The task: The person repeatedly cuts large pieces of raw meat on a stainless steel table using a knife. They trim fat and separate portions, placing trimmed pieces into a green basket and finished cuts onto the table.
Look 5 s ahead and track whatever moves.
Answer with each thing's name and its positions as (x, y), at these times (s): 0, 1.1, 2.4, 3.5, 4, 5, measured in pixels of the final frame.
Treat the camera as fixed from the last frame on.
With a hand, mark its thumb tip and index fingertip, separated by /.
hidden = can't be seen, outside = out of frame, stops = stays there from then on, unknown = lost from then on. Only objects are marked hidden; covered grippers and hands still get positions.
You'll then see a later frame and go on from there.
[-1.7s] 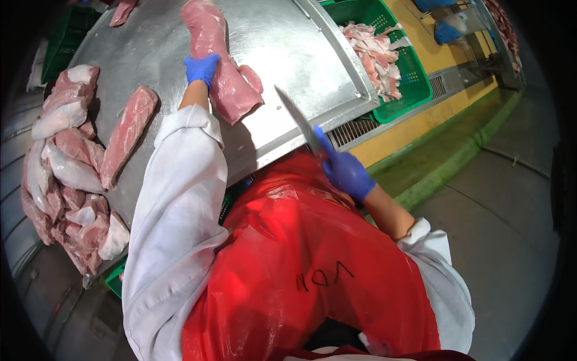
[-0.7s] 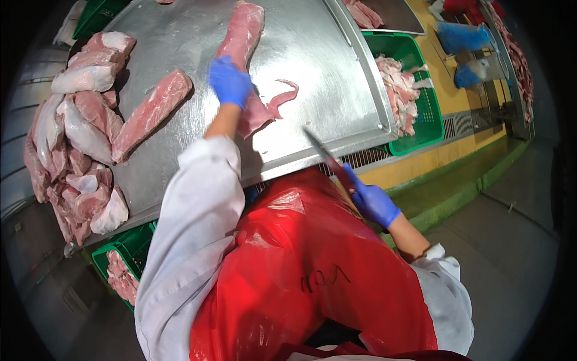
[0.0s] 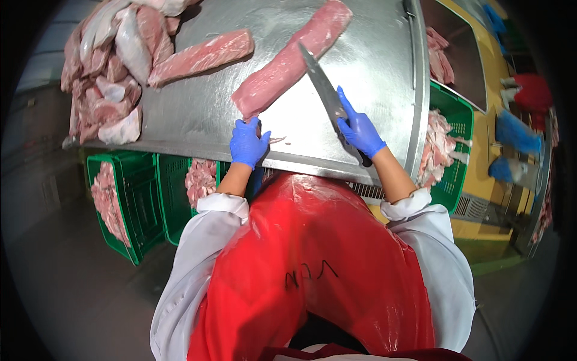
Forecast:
large black-handled knife: (330, 97) (296, 33) (415, 155) (390, 124) (371, 113) (317, 91)
lean pink pork loin: (293, 61) (293, 61) (360, 39) hidden hidden hidden
pork loin with white membrane: (202, 57) (202, 57) (202, 57) (212, 29) (301, 55) (301, 55)
left hand: (262, 136)/(255, 125) (225, 144)/(206, 125) (385, 38)/(375, 27) (227, 0)/outside (272, 97)/(267, 70) (284, 36)/(281, 19)
right hand: (339, 122)/(340, 91) (311, 56)/(302, 35) (407, 179)/(422, 160) (383, 156)/(401, 131) (367, 125)/(375, 111) (321, 99)/(325, 81)

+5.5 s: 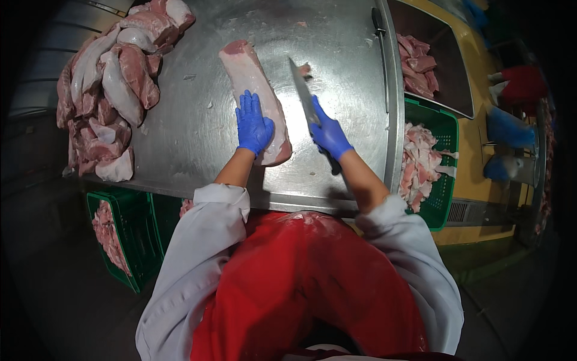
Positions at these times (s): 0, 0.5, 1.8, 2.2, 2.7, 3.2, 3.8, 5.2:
large black-handled knife: (309, 108) (291, 149) (323, 198) (375, 183) (365, 144) (396, 176) (343, 108) (314, 144)
pork loin with white membrane: (255, 101) (255, 101) (255, 101) (255, 101) (225, 92) (259, 111) (280, 123) (285, 125)
small meat scrap: (305, 69) (305, 69) (255, 82) hidden hidden hidden hidden hidden
curved red meat trimming: hidden hidden (307, 113) (263, 174) hidden hidden hidden hidden
right hand: (313, 121)/(318, 95) (297, 161)/(299, 135) (339, 225)/(336, 196) (377, 209)/(385, 179) (372, 176)/(378, 147) (391, 203)/(406, 181) (339, 124)/(356, 99) (316, 150)/(330, 123)

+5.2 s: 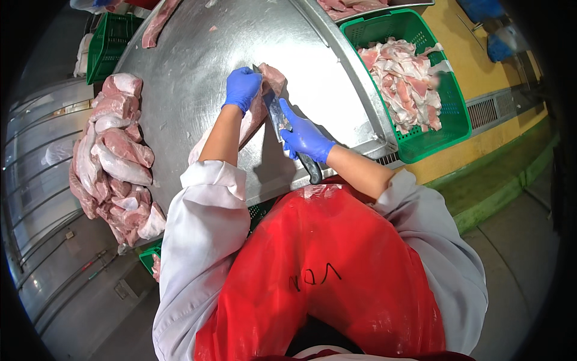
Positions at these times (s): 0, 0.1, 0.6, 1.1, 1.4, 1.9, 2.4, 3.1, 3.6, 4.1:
large black-handled knife: (278, 119) (273, 101) (266, 92) (268, 123) (266, 138) (218, 117) (231, 165) (212, 155) (215, 194) (269, 123)
pork loin with white membrane: (249, 117) (248, 118) (248, 108) (230, 118) stops
long strip of fat and membrane: hidden hidden hidden (253, 86) (241, 101) (218, 107) (206, 135) (185, 176) (122, 237) (238, 256)
left hand: (263, 76)/(260, 79) (265, 75)/(262, 78) (256, 67)/(259, 70) (268, 69)/(269, 77) (257, 67)/(256, 74) (237, 69)/(236, 78) (218, 98)/(216, 104) (167, 197)/(169, 201) (97, 260)/(95, 264) (229, 299)/(226, 299)
right hand: (282, 123)/(282, 92) (276, 111)/(275, 84) (267, 108)/(266, 82) (273, 140)/(267, 126) (271, 153)/(267, 131) (229, 138)/(226, 126) (234, 176)/(227, 151) (208, 168)/(207, 145) (213, 184)/(202, 169) (282, 131)/(268, 106)

